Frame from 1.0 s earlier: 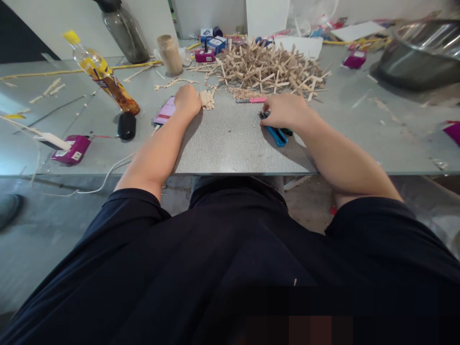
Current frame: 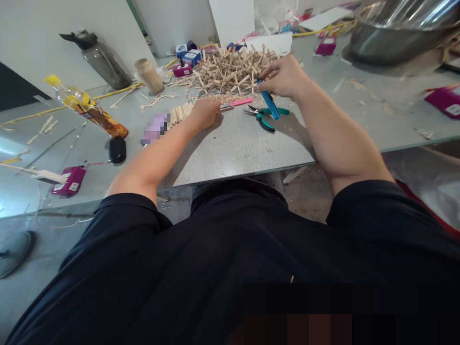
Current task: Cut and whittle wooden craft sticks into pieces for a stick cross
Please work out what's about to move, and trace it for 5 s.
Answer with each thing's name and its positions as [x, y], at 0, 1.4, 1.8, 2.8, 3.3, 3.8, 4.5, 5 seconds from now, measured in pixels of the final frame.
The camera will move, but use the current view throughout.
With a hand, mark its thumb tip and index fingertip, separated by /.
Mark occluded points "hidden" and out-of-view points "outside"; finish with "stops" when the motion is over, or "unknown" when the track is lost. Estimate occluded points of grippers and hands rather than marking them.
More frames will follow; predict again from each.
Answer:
blue utility knife: [269, 101] [236, 123] [233, 117] [258, 86] [252, 122] [254, 110] [246, 118] [246, 121]
wooden craft stick: [224, 105] [215, 138] [216, 142] [223, 139] [223, 141] stops
left hand: [216, 113]/[220, 114] [201, 130]/[206, 135] [203, 136]/[204, 141] [225, 158]/[226, 140] [223, 164]/[226, 142] [223, 162]/[227, 142] [225, 169]/[229, 143] [226, 174]/[230, 136]
right hand: [251, 90]/[261, 82] [228, 119]/[232, 117] [229, 107]/[233, 112] [235, 113]/[235, 106] [233, 131]/[230, 121] [230, 119]/[233, 113] [221, 128]/[222, 124] [225, 131]/[224, 126]

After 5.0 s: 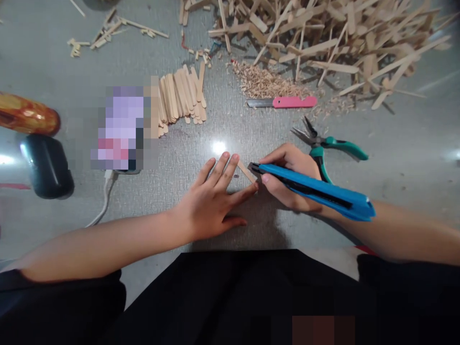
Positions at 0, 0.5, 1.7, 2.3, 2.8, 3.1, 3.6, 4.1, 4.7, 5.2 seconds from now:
blue utility knife: [313, 190] hidden outside [366, 138] [334, 172] [317, 190] [322, 184] [321, 185] [317, 193] [314, 197]
left hand: [241, 220]/[264, 180] [248, 219]/[250, 202] [313, 248]/[339, 230] [244, 211]/[250, 180] [237, 204]/[250, 183] [237, 206]/[253, 180] [246, 211]/[254, 176] [248, 213]/[262, 178] [243, 214]/[260, 180] [245, 219]/[262, 173]

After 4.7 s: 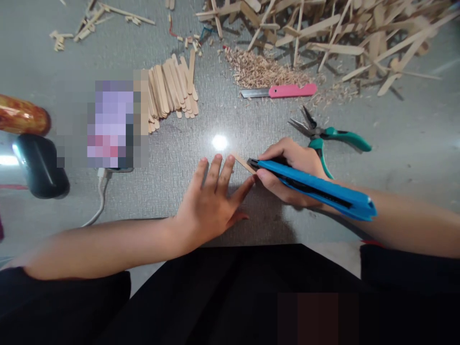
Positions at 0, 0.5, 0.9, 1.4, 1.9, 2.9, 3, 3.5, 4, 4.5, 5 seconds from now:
blue utility knife: [313, 188] [310, 192] [306, 190] [304, 190] [303, 192] [301, 189] [301, 189] [299, 189] [297, 190] stops
right hand: [255, 177]/[261, 165] [256, 175]/[259, 168] [255, 176]/[255, 164] [256, 173]/[255, 167] [254, 176]/[256, 168] [255, 175]/[252, 169] [254, 175]/[253, 168] [253, 176]/[254, 163] [252, 175]/[253, 167] stops

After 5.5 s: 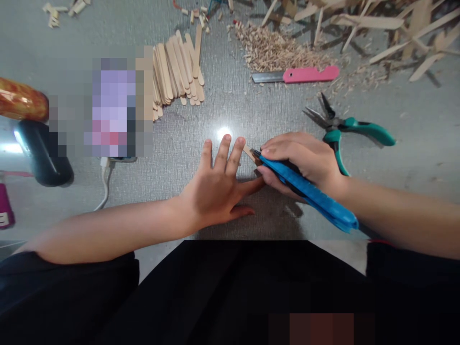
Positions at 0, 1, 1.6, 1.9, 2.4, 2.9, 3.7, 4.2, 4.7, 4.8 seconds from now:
blue utility knife: [306, 189] [309, 189] [309, 192] [309, 194] hidden hidden [296, 205] stops
left hand: [249, 210]/[269, 162] [248, 219]/[268, 159] [249, 218]/[270, 162] [246, 218]/[270, 161] [242, 214]/[263, 165] [241, 209]/[262, 164] [242, 213]/[261, 165] [242, 217]/[264, 165] [242, 215]/[260, 167] [242, 215]/[261, 167]

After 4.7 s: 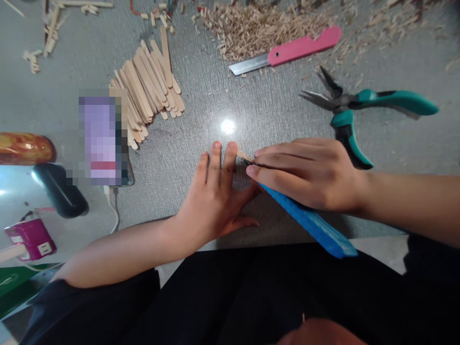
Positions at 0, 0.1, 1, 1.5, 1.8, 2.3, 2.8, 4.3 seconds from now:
blue utility knife: [302, 214] [303, 213] [305, 212] [303, 213] [304, 213] [314, 218] [314, 216] [340, 197]
left hand: [250, 218]/[260, 168] [250, 219]/[261, 168] [253, 221]/[262, 172] [252, 222]/[266, 171] [250, 223]/[266, 172] [252, 224]/[268, 171] [252, 224]/[270, 170] [249, 198]/[247, 186]
right hand: [263, 174]/[251, 178] [263, 173]/[253, 177] [263, 186]/[253, 180] [266, 186]/[256, 180] [268, 188]/[257, 179] [271, 189]/[262, 186] [271, 186]/[263, 183] [272, 183]/[261, 177]

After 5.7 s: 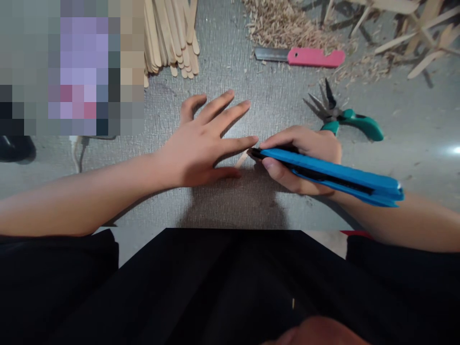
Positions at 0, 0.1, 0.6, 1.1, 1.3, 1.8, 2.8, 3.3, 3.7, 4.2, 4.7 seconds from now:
blue utility knife: [326, 174] [327, 174] [325, 171] [321, 173] [323, 174] [325, 175] [318, 181] [317, 183] [318, 184] stops
right hand: [267, 161]/[260, 151] [266, 161]/[259, 154] [261, 165]/[251, 155] [263, 165]/[254, 157] [264, 165]/[256, 157] [260, 169]/[256, 160] [258, 174]/[255, 162] [256, 177]/[252, 163] unknown

